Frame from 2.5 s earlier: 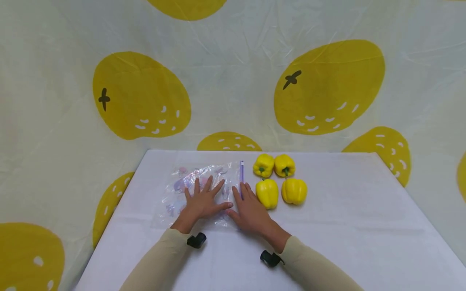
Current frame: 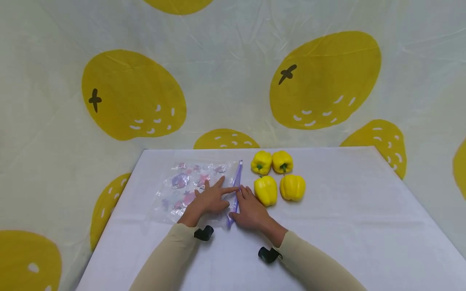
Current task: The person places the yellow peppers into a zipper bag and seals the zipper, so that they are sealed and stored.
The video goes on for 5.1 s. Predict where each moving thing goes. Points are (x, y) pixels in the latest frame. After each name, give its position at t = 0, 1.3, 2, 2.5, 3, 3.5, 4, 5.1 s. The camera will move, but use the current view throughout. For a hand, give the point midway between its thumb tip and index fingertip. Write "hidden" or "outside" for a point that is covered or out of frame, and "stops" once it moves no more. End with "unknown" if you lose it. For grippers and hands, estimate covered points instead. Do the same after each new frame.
yellow bell pepper: (266, 190) (266, 190) (266, 190) (266, 190) (266, 190) (262, 187) (259, 189) (242, 187)
left hand: (237, 196) (230, 193) (212, 183) (217, 190) stops
right hand: (238, 203) (237, 200) (236, 196) (233, 194) (246, 181) (266, 183) (265, 187) (248, 186)

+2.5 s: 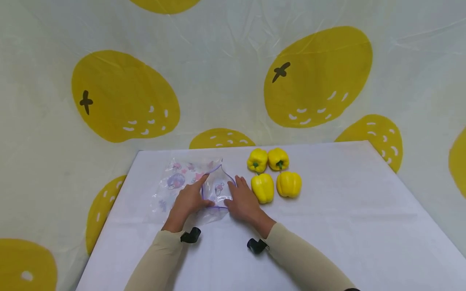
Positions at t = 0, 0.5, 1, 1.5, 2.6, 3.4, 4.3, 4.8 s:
yellow bell pepper: (263, 188) (263, 188) (260, 185) (257, 186) (240, 185) (234, 186) (223, 187) (222, 185)
right hand: (231, 192) (243, 179) (263, 180) (262, 185) (245, 184) (239, 184) (227, 186) (226, 185)

